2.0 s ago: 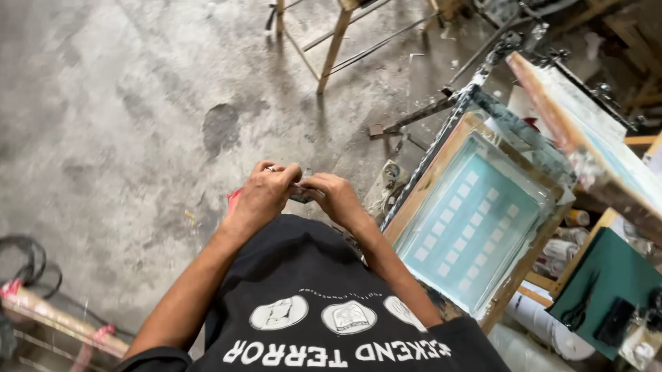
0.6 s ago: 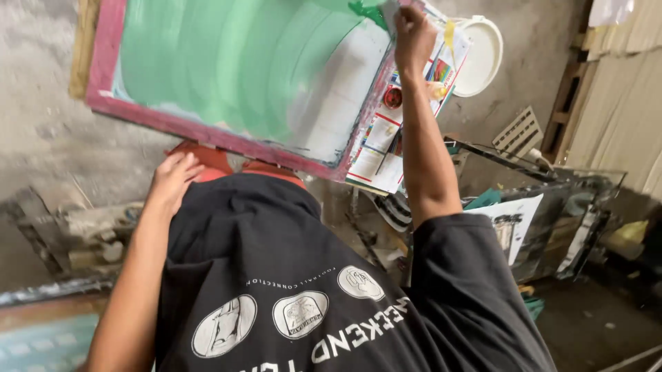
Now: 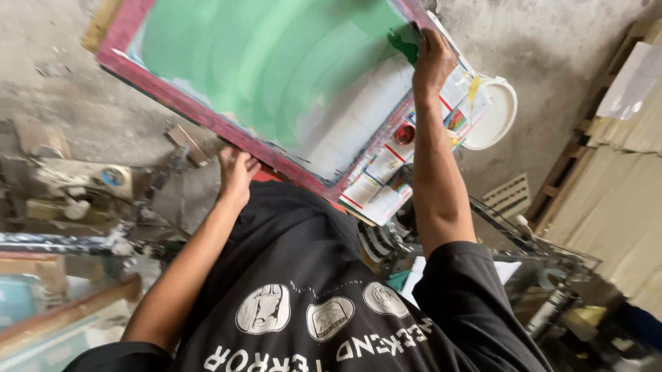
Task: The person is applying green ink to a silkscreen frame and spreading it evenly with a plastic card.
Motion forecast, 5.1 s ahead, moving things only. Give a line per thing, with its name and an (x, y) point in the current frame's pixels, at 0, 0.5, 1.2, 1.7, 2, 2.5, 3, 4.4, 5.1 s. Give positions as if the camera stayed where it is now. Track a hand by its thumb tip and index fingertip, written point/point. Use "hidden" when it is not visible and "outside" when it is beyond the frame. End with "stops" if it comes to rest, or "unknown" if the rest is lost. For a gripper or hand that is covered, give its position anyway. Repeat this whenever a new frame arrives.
plastic card: (413, 33) (394, 44) (315, 132) (443, 33) (403, 58) (306, 172) (439, 42) (394, 77) (382, 68)
left hand: (250, 151)/(243, 147) (265, 154)/(244, 143) stops
right hand: (426, 36)/(426, 27) (401, 52)/(400, 40) (332, 137)/(324, 128) (452, 33)/(455, 23) (413, 67)/(410, 56) (326, 177)/(314, 167) (448, 35)/(449, 24) (403, 92)/(402, 82) (392, 64)/(392, 58)

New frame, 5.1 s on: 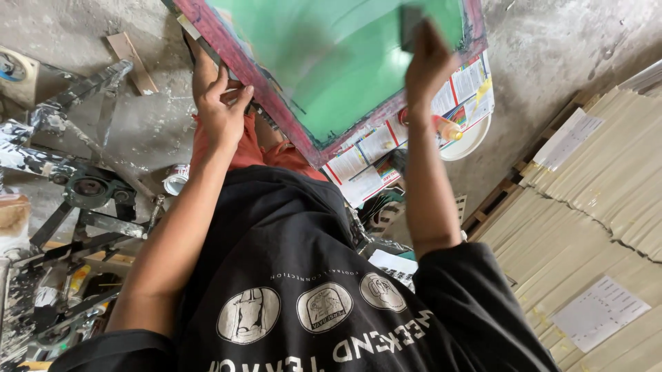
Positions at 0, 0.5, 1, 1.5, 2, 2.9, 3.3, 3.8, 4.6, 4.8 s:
plastic card: (411, 27) (335, 24) (386, 21) (320, 43) (315, 54) (314, 43) (378, 17) (362, 56) (412, 51) (458, 32)
right hand: (424, 26)/(424, 20) (348, 59)/(338, 30) (399, 34)/(397, 18) (333, 68)/(325, 50) (331, 58)/(325, 52) (332, 63)/(320, 52) (388, 28)/(387, 14) (368, 62)/(365, 52) (421, 57)/(418, 49) (464, 38)/(461, 29)

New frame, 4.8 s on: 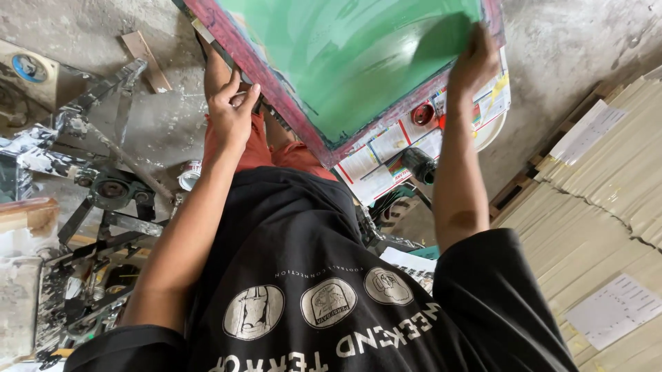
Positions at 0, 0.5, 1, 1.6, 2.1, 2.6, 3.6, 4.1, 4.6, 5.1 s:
plastic card: (473, 26) (374, 82) (305, 43) outside (385, 28) (383, 37) (370, 222) (402, 206) (392, 172) (391, 167)
dark jar of green ink: (419, 164) (419, 164) (419, 164) (419, 164) (419, 164) (419, 164) (442, 179) (467, 205) (435, 197) (360, 157)
left hand: (259, 87)/(240, 58) (260, 86)/(241, 60) (253, 82)/(244, 64) (257, 91)/(250, 71) (255, 100)/(250, 75) (250, 100)/(245, 69) (396, 180)/(434, 148) (420, 188)/(457, 175) (369, 171)/(398, 135) (292, 158)/(334, 114)
right hand: (479, 32)/(476, 23) (381, 85)/(376, 77) (332, 62)/(319, 47) outside (390, 37)/(391, 26) (382, 43)/(381, 35) (379, 227)/(387, 222) (410, 213)/(419, 208) (406, 173)/(420, 171) (346, 155)/(349, 148)

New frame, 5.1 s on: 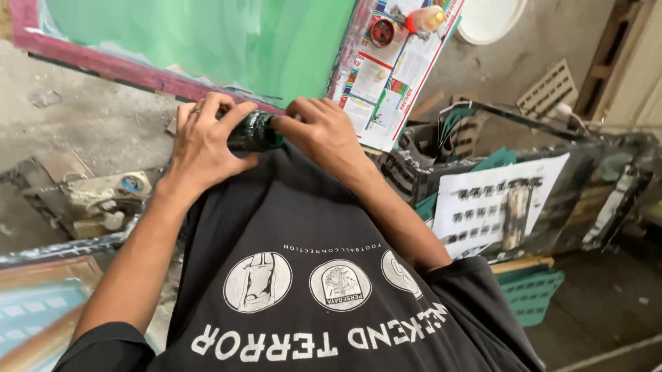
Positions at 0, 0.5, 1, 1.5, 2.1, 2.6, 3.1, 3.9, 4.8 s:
dark jar of green ink: (254, 131) (158, 106) (94, 74) (147, 67) (166, 52) (98, 61) outside (1, 92) (42, 65)
ink-coated stirring stick: hidden hidden (168, 83) (226, 88) (269, 57) (286, 43) (185, 59) (189, 60) (264, 89)
left hand: (254, 156)/(256, 105) (187, 141)/(186, 86) (153, 112)/(137, 57) (183, 98)/(170, 46) (201, 84)/(180, 31) (156, 88)/(115, 40) (80, 95)/(16, 59) (87, 111)/(26, 81) (116, 84)/(60, 43)
right hand: (285, 130)/(281, 124) (222, 114)/(219, 105) (190, 98)/(174, 81) (247, 91)/(248, 89) (301, 68)/(303, 65) (311, 55)/(313, 55) (212, 57)/(214, 55) (212, 56)/(214, 52) (289, 96)/(287, 94)

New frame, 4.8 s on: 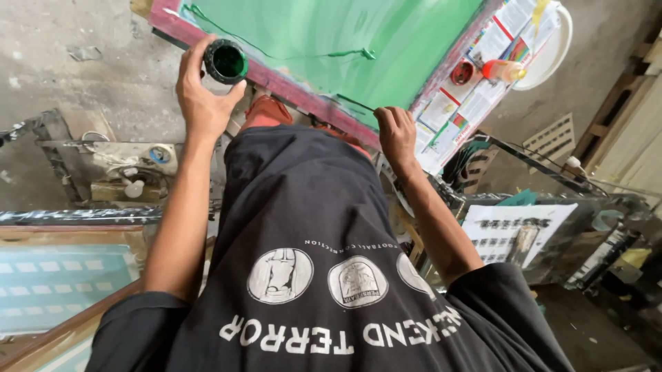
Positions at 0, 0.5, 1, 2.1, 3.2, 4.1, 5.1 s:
plastic card: (448, 136) (448, 136) (448, 136) (448, 136) (448, 138) (445, 39) (332, 97)
dark jar of green ink: (225, 62) (186, 72) (185, 76) (239, 70) (309, 87) (245, 131) (253, 156)
ink-coated stirring stick: (357, 103) (267, 49) (283, 61) (355, 113) hidden hidden hidden
left hand: (242, 77)/(213, 34) (206, 89)/(167, 51) (205, 94)/(166, 53) (251, 85)/(227, 41) (318, 111)/(316, 65) (266, 141)/(230, 115) (270, 161)/(237, 143)
right hand: (377, 114)/(378, 112) (295, 69)/(292, 62) (309, 94)/(309, 90) (373, 131)/(372, 126) (467, 124)/(457, 134) (460, 42)/(458, 34) (351, 98)/(340, 87)

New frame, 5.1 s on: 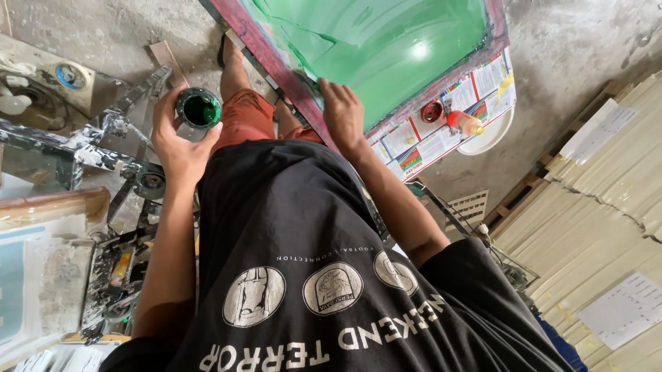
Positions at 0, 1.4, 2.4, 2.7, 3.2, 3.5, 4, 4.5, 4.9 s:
plastic card: (310, 84) (325, 91) (383, 0) (308, 83) (324, 76) (333, 72) (489, 4) (322, 119) outside
dark jar of green ink: (199, 110) (228, 106) (202, 121) (204, 110) (204, 124) (211, 124) (217, 128) (225, 123) (224, 119)
left hand: (218, 124)/(184, 86) (237, 118)/(210, 83) (216, 133)/(187, 102) (219, 123)/(190, 90) (219, 135)/(191, 104) (224, 136)/(197, 103) (229, 139)/(204, 107) (238, 136)/(214, 103) (237, 131)/(212, 95)
right hand: (328, 95)/(321, 79) (335, 93)/(338, 84) (400, 27)/(395, 10) (329, 94)/(319, 85) outside (350, 95)/(341, 83) outside (334, 126)/(329, 113) outside

